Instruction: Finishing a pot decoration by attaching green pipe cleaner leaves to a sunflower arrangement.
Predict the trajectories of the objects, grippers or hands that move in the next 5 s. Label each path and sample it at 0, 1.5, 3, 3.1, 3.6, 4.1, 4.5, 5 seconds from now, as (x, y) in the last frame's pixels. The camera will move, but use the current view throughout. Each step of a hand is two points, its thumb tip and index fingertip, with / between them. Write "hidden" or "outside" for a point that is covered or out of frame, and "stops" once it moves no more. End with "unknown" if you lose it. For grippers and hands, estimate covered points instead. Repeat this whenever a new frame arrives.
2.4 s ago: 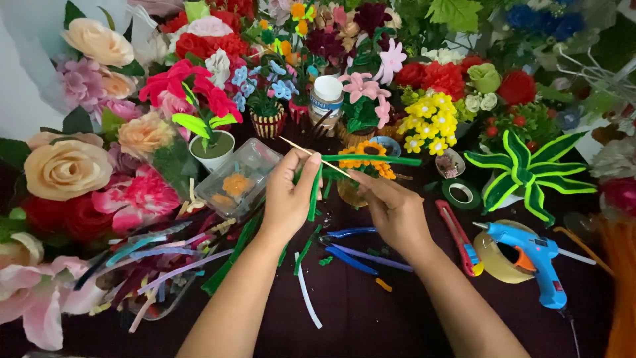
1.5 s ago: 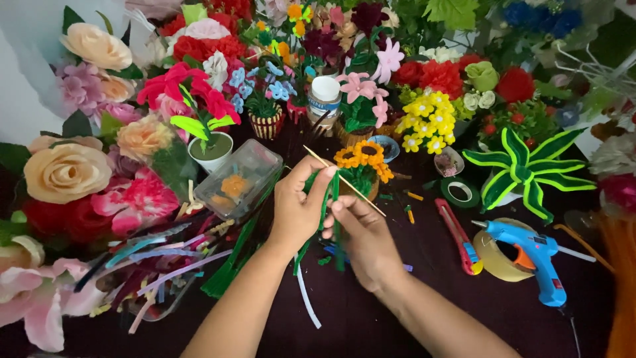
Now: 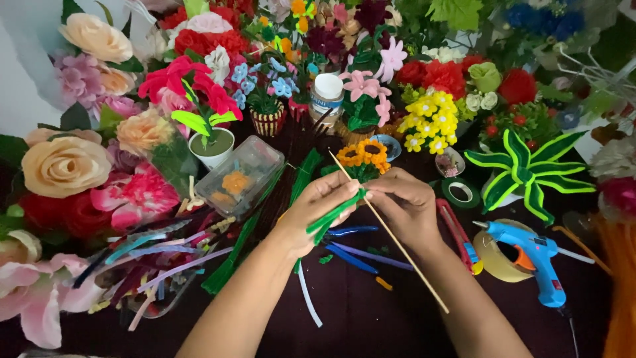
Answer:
wooden skewer: (388, 230) (363, 191) (378, 198) (378, 198) (367, 203) (364, 180) (382, 207) (352, 181)
green pipe cleaner leaf bundle: (336, 210) (339, 198) (334, 194) (335, 194) (342, 196) (330, 188) (340, 195) (339, 186)
left hand: (357, 186)/(358, 193) (338, 173)/(340, 182) (337, 169)/(334, 180) (339, 169)/(337, 179) (348, 176)/(347, 188) (328, 164)/(325, 174) (347, 174)/(343, 186) (332, 166)/(335, 176)
right hand: (363, 193)/(364, 185) (346, 203)/(338, 193) (345, 190)/(338, 187) (348, 189)/(342, 186) (374, 182)/(375, 178) (351, 191)/(345, 185) (365, 180)/(358, 174) (356, 194)/(350, 196)

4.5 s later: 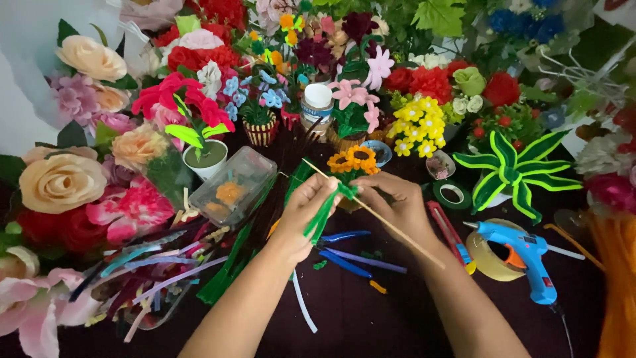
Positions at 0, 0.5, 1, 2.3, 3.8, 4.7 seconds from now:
wooden skewer: (372, 212) (341, 188) (356, 184) (350, 186) (358, 206) (354, 193)
green pipe cleaner leaf bundle: (330, 202) (329, 193) (331, 193) (329, 189) (330, 199) (326, 190)
left hand: (337, 181)/(333, 192) (321, 173)/(325, 183) (338, 178)/(340, 181) (332, 182)/(335, 190) (341, 189)/(339, 202) (330, 172)/(333, 187)
right hand: (354, 186)/(347, 180) (346, 200)/(340, 202) (356, 188)/(350, 183) (351, 196)/(348, 192) (362, 202)/(357, 200) (348, 199)/(345, 197)

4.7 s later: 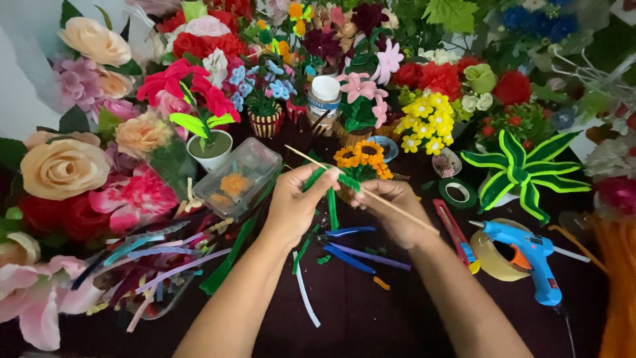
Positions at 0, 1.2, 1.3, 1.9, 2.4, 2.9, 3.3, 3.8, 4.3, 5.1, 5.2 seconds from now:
wooden skewer: (362, 189) (360, 197) (364, 199) (355, 174) (368, 196) (358, 187) (347, 179) (355, 191) (352, 186) (347, 181) (347, 182)
left hand: (339, 166)/(342, 182) (342, 177)/(343, 191) (341, 181)/(343, 189) (331, 171)/(337, 170) (342, 173)/(345, 186) (337, 175)/(342, 178) (328, 166)/(334, 171) (333, 168)/(336, 166) (328, 169)/(332, 167) (320, 162)/(327, 163) (319, 162)/(326, 162)
right hand: (355, 195)/(352, 192) (368, 198)/(365, 199) (368, 193)/(368, 192) (362, 188)/(366, 185) (371, 199)/(365, 201) (357, 193)/(360, 189) (360, 190)/(359, 189) (361, 197)/(361, 189) (355, 193)/(355, 187) (363, 193)/(357, 183) (362, 194)/(358, 185)

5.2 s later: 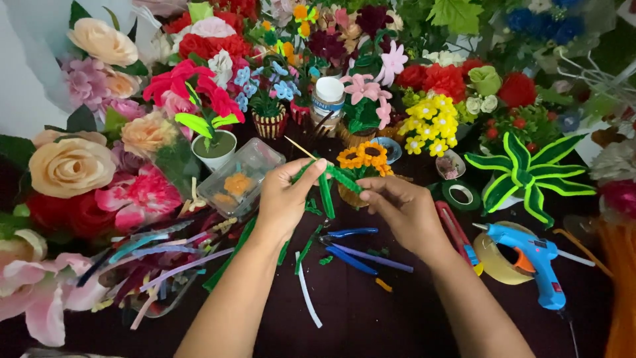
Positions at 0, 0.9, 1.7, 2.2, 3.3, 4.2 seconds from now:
wooden skewer: (350, 183) (333, 230) stops
green pipe cleaner leaf bundle: (327, 178) (334, 177) (341, 181) (328, 174) (318, 170) (330, 171)
left hand: (322, 163)/(329, 163) (329, 162)/(335, 162) (334, 169)/(335, 163) (315, 160)/(315, 156) (301, 149)/(307, 146) (310, 162)/(311, 154)
right hand: (365, 194)/(361, 186) (375, 179)/(380, 162) (371, 183)/(371, 179) (367, 185)/(367, 189) (371, 186)/(367, 191) (322, 219)/(334, 194)

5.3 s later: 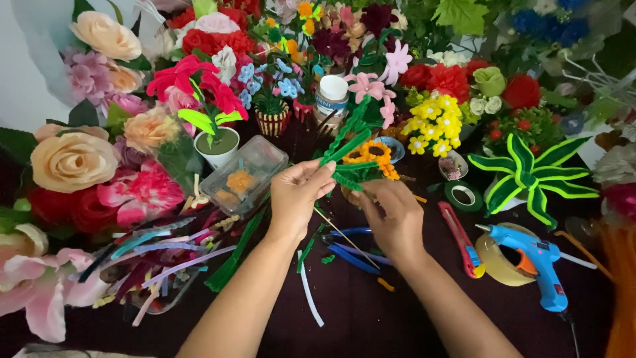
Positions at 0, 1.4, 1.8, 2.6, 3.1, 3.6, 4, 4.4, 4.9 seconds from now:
green pipe cleaner leaf bundle: (340, 159) (314, 155) (313, 156) (346, 190) (341, 194) (343, 193) (348, 192) (353, 191) (355, 189)
left hand: (334, 166)/(328, 161) (302, 155)/(297, 149) (301, 155)/(297, 150) (340, 190)/(342, 179) (339, 191)/(342, 179) (340, 193)/(342, 162) (343, 182)/(344, 174) (350, 188)/(353, 178) (352, 190)/(353, 173)
right hand: (355, 191)/(360, 188) (364, 192)/(362, 200) (368, 191)/(369, 194) (373, 182)/(367, 168) (368, 186)/(364, 180) (361, 193)/(357, 182) (360, 192)/(363, 181) (352, 193)/(355, 178) (356, 191)/(358, 176)

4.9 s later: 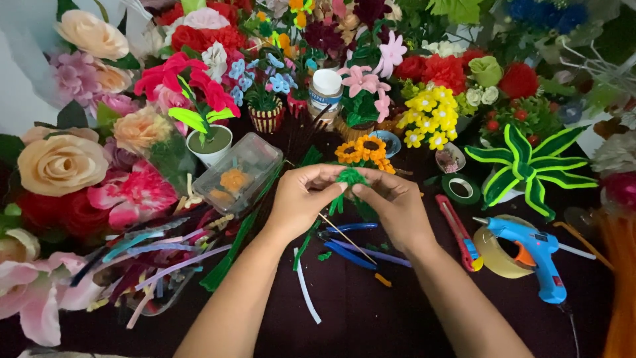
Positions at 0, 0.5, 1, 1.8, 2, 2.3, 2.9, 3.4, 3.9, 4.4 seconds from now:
green pipe cleaner leaf bundle: (349, 184) (348, 188) (345, 190) (332, 178) (333, 178) (334, 185) (333, 183) (331, 183) (337, 177) (342, 176)
left hand: (345, 186)/(346, 168) (349, 183)/(345, 171) (356, 184)/(352, 169) (329, 164)/(326, 158) (332, 163)/(328, 156) (341, 169)/(337, 160) (337, 170)/(331, 146) (326, 168)/(320, 150) (327, 164)/(316, 153) (333, 167)/(327, 155)
right hand: (350, 186)/(352, 171) (349, 187)/(357, 169) (337, 191)/(346, 167) (339, 197)/(344, 174) (350, 187)/(361, 153) (347, 188)/(345, 176) (340, 194)/(344, 175) (324, 208)/(336, 167) (345, 193)/(347, 166) (344, 193)/(348, 171)

